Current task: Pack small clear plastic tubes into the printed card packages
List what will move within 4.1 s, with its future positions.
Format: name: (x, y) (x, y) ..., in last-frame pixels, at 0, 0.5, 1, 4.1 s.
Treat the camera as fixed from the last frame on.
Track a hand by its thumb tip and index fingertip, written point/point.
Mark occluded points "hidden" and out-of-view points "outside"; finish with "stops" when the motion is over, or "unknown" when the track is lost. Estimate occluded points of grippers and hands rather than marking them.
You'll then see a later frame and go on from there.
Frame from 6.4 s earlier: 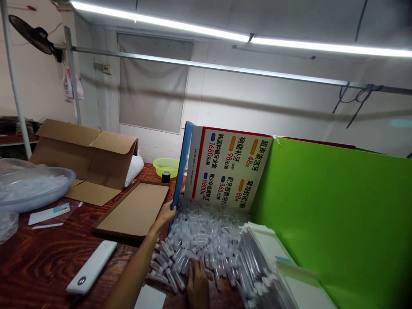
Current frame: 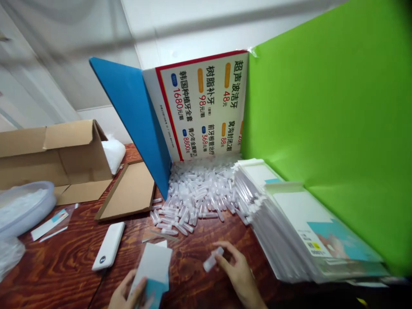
printed card package in clear sleeve: (151, 273) (192, 298) outside outside
small clear plastic tube: (213, 259) (200, 280) (174, 302) hidden
right hand: (214, 252)/(213, 247) (202, 275)/(208, 270) (178, 297)/(174, 294) (225, 304)/(225, 293)

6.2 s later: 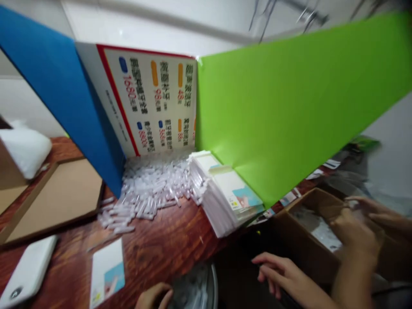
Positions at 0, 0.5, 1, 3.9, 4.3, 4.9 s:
printed card package in clear sleeve: (107, 272) (107, 272) (107, 274) hidden (142, 277) (153, 296)
right hand: (259, 263)/(253, 264) (193, 300)/(186, 297) unknown

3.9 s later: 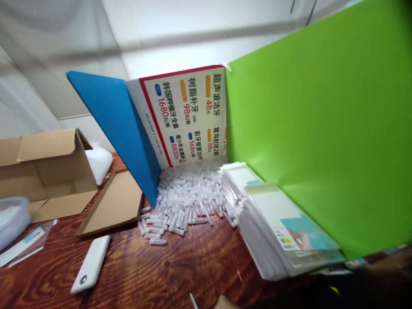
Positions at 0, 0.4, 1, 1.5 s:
printed card package in clear sleeve: hidden (172, 301) outside outside
small clear plastic tube: hidden hidden (197, 290) outside
right hand: outside (202, 222)/(196, 220) (199, 287)/(195, 275) outside/(199, 304)

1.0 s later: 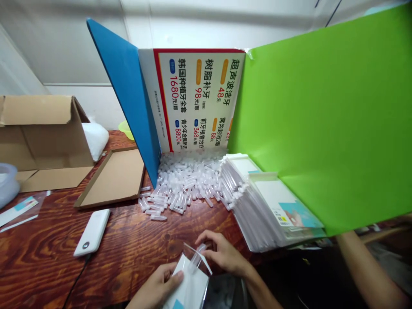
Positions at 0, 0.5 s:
small clear plastic tube: (198, 256) (201, 275)
right hand: (200, 254)/(196, 245) (200, 270)/(199, 267)

